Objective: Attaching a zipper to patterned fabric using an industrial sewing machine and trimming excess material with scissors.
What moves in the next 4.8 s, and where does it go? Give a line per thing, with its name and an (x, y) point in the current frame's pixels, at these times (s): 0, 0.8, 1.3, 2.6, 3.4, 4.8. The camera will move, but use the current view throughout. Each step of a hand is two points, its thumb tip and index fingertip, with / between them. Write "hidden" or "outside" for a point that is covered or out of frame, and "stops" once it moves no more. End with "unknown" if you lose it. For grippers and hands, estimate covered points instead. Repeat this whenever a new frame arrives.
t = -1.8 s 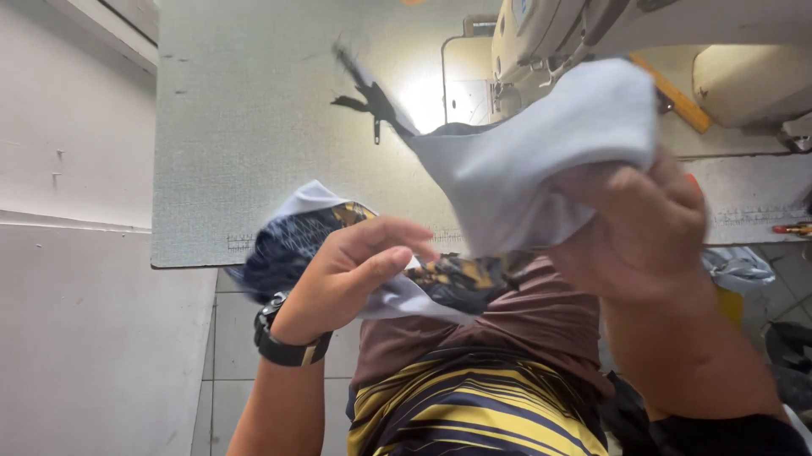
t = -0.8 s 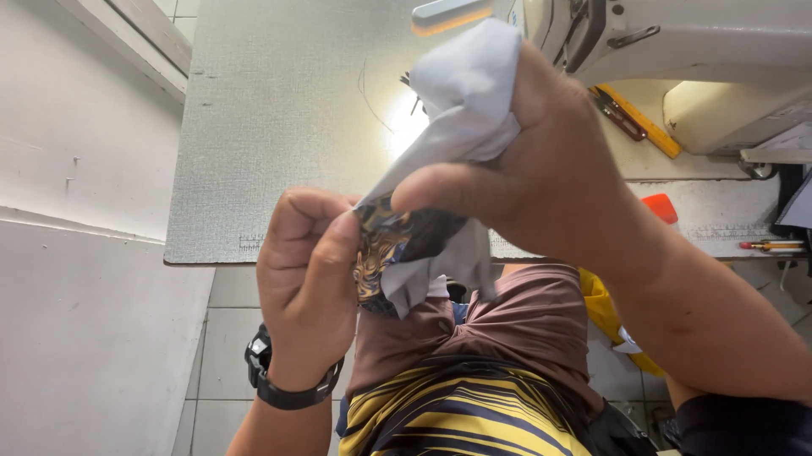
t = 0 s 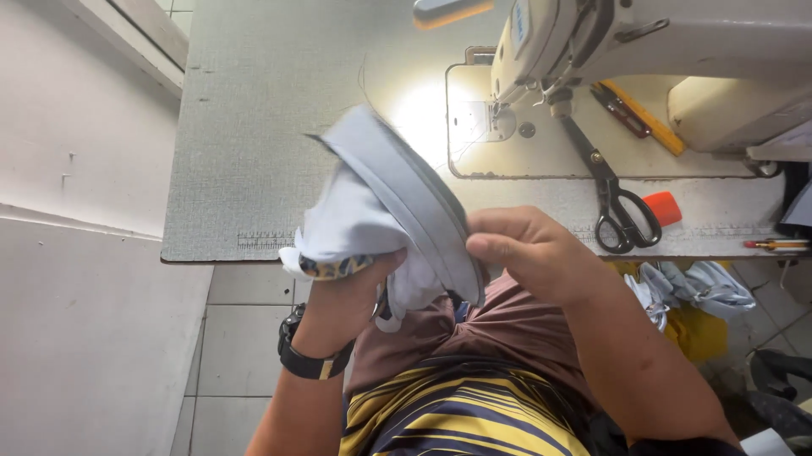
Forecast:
navy and gold patterned garment panel with black zipper: (391, 218) (423, 214) (415, 221) (436, 266) (390, 199) (465, 216)
left hand: (405, 252)/(400, 246) (415, 267)/(418, 273) (427, 281)/(428, 287) (442, 301)/(445, 310) (371, 247)/(375, 241) (425, 206)/(431, 218)
right hand: (471, 225)/(457, 254) (454, 249)/(450, 254) (446, 281)/(444, 286) (475, 301)/(464, 288) (495, 237)/(506, 195) (488, 177)/(457, 180)

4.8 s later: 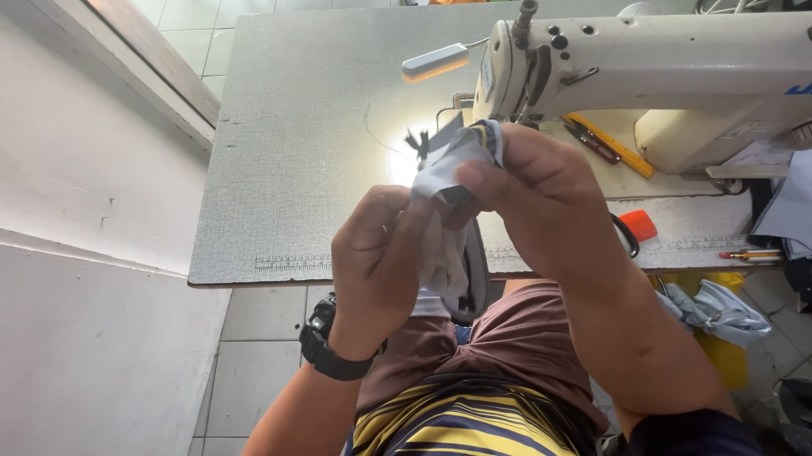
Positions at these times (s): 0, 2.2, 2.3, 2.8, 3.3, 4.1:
navy and gold patterned garment panel with black zipper: (450, 209) (377, 191) (386, 233) (404, 240) (417, 245) (418, 243)
left hand: (421, 205)/(426, 216) (165, 186)/(152, 176) (226, 183)/(233, 187) (340, 244)/(331, 244) (391, 239)/(394, 240) (371, 215)/(371, 202)
right hand: (462, 172)/(442, 180) (603, 31)/(605, 34) (463, 146)/(457, 145) (387, 233)/(383, 205) (407, 211)/(400, 189) (395, 228)/(391, 201)

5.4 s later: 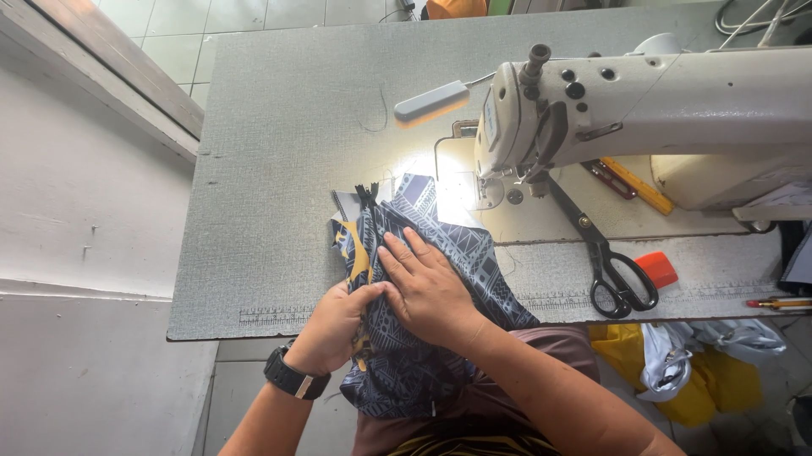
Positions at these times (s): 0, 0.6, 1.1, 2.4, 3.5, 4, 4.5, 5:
navy and gold patterned garment panel with black zipper: (409, 304) (389, 295) (398, 293) (383, 275) (384, 278) (392, 278) (401, 268) (398, 268)
left hand: (386, 277)/(392, 286) (279, 265)/(275, 250) (405, 286)/(398, 246) (399, 331)/(372, 231) (406, 311)/(374, 230) (397, 319)/(380, 234) (408, 296)/(385, 232) (409, 321)/(383, 229)
right hand: (382, 286)/(380, 252) (381, 291)/(380, 248) (409, 263)/(395, 240) (412, 323)/(389, 229) (390, 281)/(384, 225) (399, 283)/(388, 217) (408, 287)/(391, 214) (397, 299)/(385, 222)

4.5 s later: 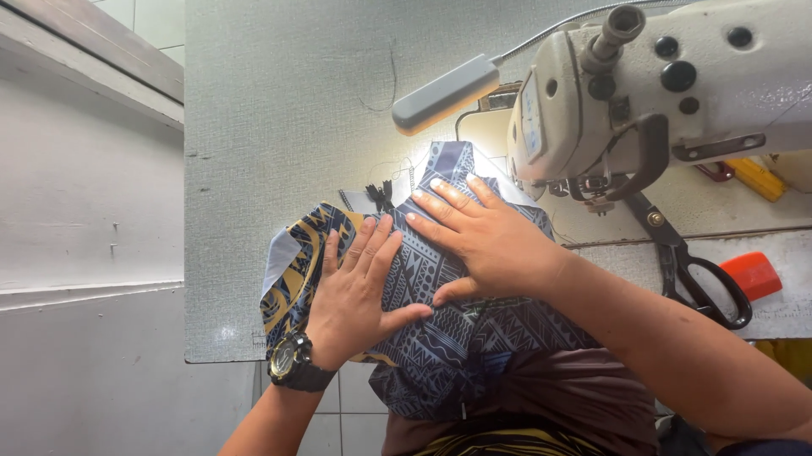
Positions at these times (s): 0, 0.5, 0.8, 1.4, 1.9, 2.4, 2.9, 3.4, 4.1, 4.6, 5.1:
left hand: (431, 313)/(401, 237) (434, 338)/(398, 232) (436, 347)/(399, 231) (434, 354)/(396, 233) (431, 351)/(394, 231) (424, 321)/(406, 248) (421, 323)/(407, 248) (427, 335)/(407, 248) (431, 334)/(414, 242) (437, 341)/(411, 243) (439, 348)/(409, 244)
right hand: (431, 306)/(406, 218) (418, 318)/(400, 227) (417, 323)/(400, 226) (415, 323)/(399, 226) (422, 333)/(400, 222) (424, 328)/(405, 216) (427, 330)/(407, 216) (429, 329)/(406, 216) (423, 323)/(407, 215) (426, 327)/(406, 217) (429, 328)/(407, 219)

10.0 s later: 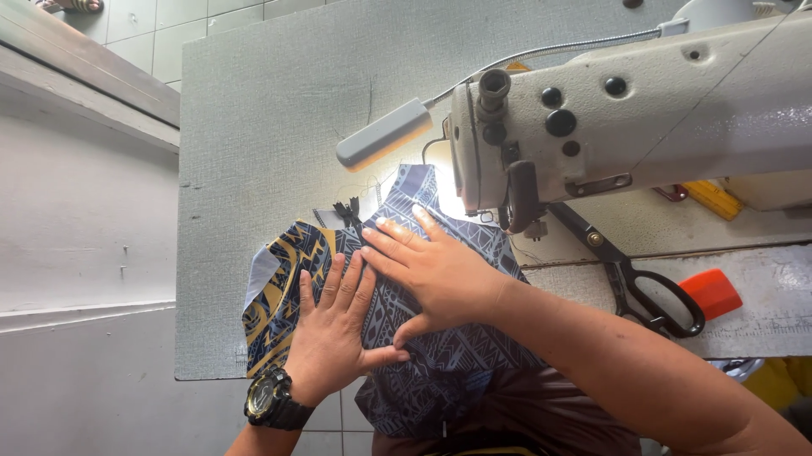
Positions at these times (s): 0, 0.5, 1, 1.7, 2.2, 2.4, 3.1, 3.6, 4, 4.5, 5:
navy and gold patterned garment panel with black zipper: (391, 301) (391, 295) (392, 295) (393, 293) (392, 294) (392, 294) (392, 295) (394, 298) (387, 311) (378, 310) (371, 300)
left hand: (407, 358)/(371, 266) (399, 344)/(366, 266) (394, 338)/(365, 267) (399, 344)/(365, 268) (399, 345)/(365, 268) (397, 341)/(366, 267) (397, 342)/(366, 268) (396, 344)/(366, 270) (397, 348)/(364, 270) (392, 366)/(361, 271) (389, 368)/(356, 272)
right hand: (396, 348)/(363, 248) (397, 343)/(369, 243) (403, 341)/(370, 245) (404, 342)/(369, 248) (404, 342)/(370, 249) (403, 341)/(370, 249) (404, 342)/(370, 249) (404, 344)/(370, 251) (400, 347)/(365, 254) (406, 358)/(388, 279) (414, 359)/(388, 280)

